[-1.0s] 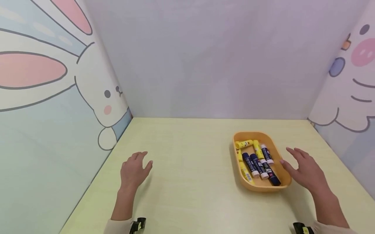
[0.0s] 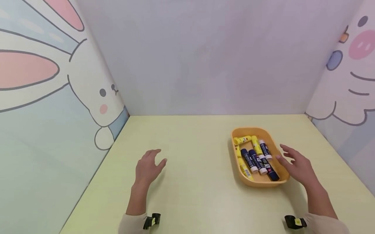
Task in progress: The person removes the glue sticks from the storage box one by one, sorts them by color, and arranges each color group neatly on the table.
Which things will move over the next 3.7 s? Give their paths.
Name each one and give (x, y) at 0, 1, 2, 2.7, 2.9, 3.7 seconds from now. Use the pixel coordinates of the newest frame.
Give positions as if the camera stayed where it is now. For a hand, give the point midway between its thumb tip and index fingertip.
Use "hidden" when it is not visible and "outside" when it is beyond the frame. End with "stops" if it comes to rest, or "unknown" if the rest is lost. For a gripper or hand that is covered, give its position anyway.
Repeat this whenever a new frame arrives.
left hand: (162, 157) (184, 155) unknown

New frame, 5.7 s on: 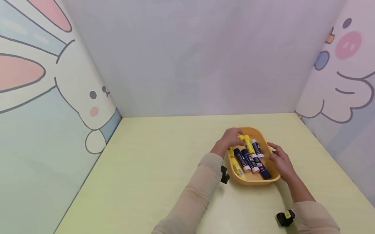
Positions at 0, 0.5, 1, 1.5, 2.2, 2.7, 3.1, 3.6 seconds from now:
yellow glue stick: (240, 137) (241, 138) (242, 139) (240, 142) (237, 141) (230, 143) (224, 141) (216, 140)
left hand: (246, 140) (245, 140) (242, 143) (244, 143) (240, 139) (234, 140) (227, 138) (218, 139)

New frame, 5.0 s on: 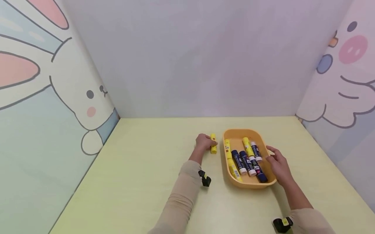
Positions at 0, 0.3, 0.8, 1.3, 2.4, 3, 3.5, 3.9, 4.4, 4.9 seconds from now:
left hand: (214, 142) (214, 143) (214, 142) (214, 138) (230, 133) (241, 133) (246, 137) (249, 138) (248, 142) (249, 145)

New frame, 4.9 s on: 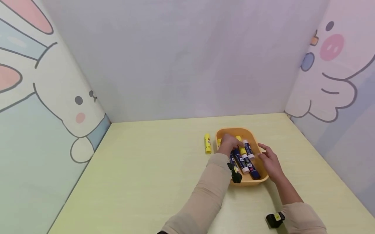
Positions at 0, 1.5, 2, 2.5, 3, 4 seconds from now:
yellow glue stick: (241, 145) (239, 143) (236, 145) (236, 148) (233, 151) (223, 157)
left hand: (242, 143) (240, 140) (237, 142) (238, 144) (234, 148) (223, 154)

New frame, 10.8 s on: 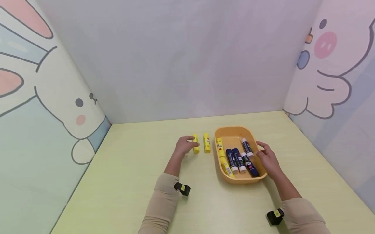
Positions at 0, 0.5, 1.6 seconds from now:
left hand: (197, 142) (201, 136) (222, 133)

